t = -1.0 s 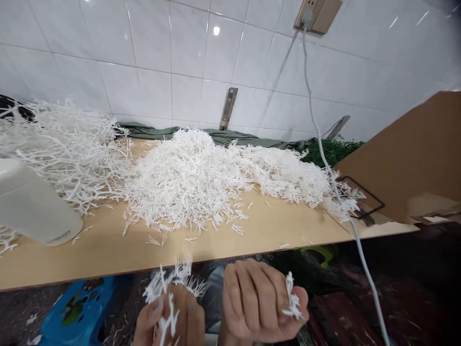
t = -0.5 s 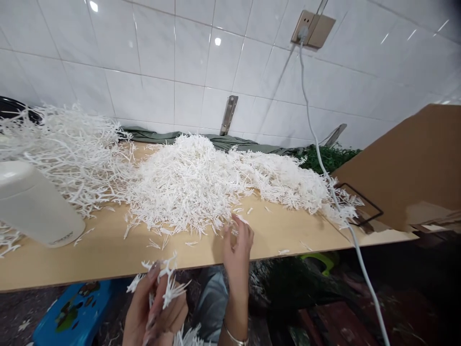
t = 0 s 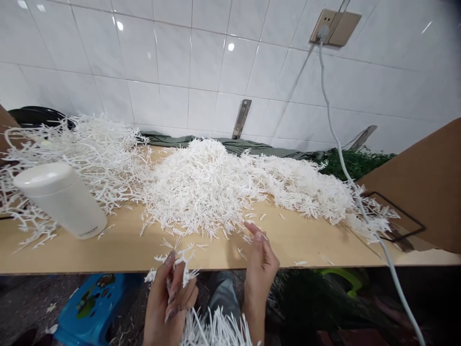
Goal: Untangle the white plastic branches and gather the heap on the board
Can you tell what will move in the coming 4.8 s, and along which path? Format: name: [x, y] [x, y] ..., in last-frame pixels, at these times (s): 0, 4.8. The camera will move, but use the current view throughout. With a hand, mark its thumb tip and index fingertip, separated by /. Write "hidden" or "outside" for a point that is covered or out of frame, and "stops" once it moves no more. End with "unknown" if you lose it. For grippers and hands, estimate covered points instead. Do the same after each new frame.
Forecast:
white plastic branch: [176, 269] [186, 295]
left hand: [175, 257]/[172, 287] [213, 328]/[202, 312]
right hand: [254, 234]/[245, 227] [252, 242]/[255, 231]

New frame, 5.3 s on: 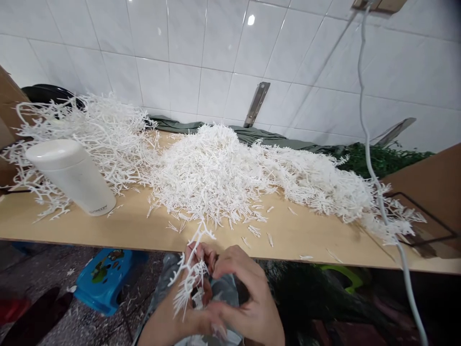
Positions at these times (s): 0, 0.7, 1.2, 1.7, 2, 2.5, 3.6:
white plastic branch: [192, 269] [188, 306] [212, 306] [211, 300] [207, 298] [210, 300] [204, 307]
left hand: [210, 323]/[209, 250] [216, 328]/[202, 281] [213, 308]/[208, 331] [209, 305]/[208, 309] [199, 300]/[199, 291] [210, 304]/[211, 320] [197, 300]/[184, 335]
right hand: [208, 307]/[218, 285] [204, 312]/[192, 302] [221, 321]/[208, 298] [213, 315]/[201, 310] [207, 321]/outside [216, 315]/[212, 326] [262, 220]/[265, 209]

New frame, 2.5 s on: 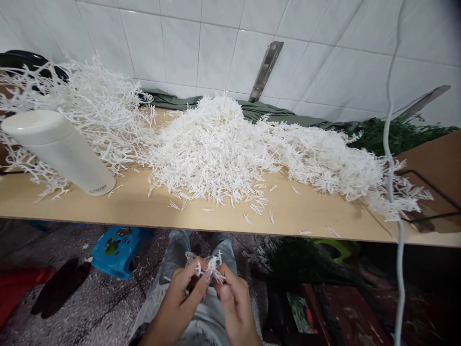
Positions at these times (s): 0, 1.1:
left hand: [211, 273]/[212, 286] [198, 270]/[188, 298]
right hand: [217, 282]/[214, 290] [265, 197]/[269, 187]

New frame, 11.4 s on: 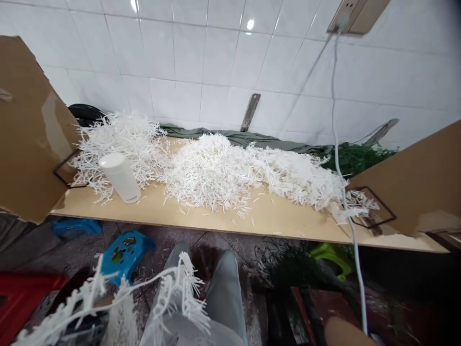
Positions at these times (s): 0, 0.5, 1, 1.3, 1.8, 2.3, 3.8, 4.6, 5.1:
white plastic branch: hidden hidden [182, 293] [193, 281] [187, 278] [188, 283] [199, 276] [209, 300] [194, 295]

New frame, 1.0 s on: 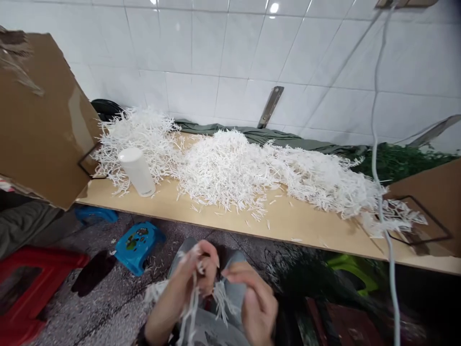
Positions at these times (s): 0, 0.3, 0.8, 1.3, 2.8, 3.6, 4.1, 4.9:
white plastic branch: [198, 298] [207, 284] [199, 278] [199, 283] [212, 278] [222, 305] [206, 297] [223, 305]
left hand: [194, 254]/[209, 271] [199, 243]/[217, 270] [202, 243]/[206, 246] [177, 232]/[170, 254] [209, 276]/[209, 289] [224, 295]/[218, 314] [203, 287]/[206, 307] [218, 294]/[206, 316]
right hand: [233, 285]/[223, 279] [241, 278]/[236, 276] [194, 315]/[202, 283] [211, 277]/[207, 277] [232, 273]/[232, 260] [233, 274]/[239, 307] [433, 262]/[394, 269] [261, 259]/[265, 288]

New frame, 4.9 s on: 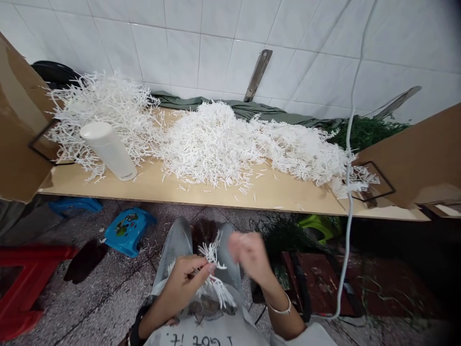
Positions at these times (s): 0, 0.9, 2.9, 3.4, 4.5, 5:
white plastic branch: [215, 269] [204, 255] [169, 265] [178, 255] [207, 269] [181, 260]
left hand: [209, 261]/[199, 281] [199, 252]/[202, 263] [153, 285]/[176, 259] [180, 246]/[191, 256] [201, 259]/[191, 290] [173, 233]/[193, 253]
right hand: [248, 225]/[252, 249] [195, 239]/[204, 254] [238, 198]/[237, 193] [197, 255]/[192, 244] [248, 223]/[238, 237] [247, 170]/[254, 155]

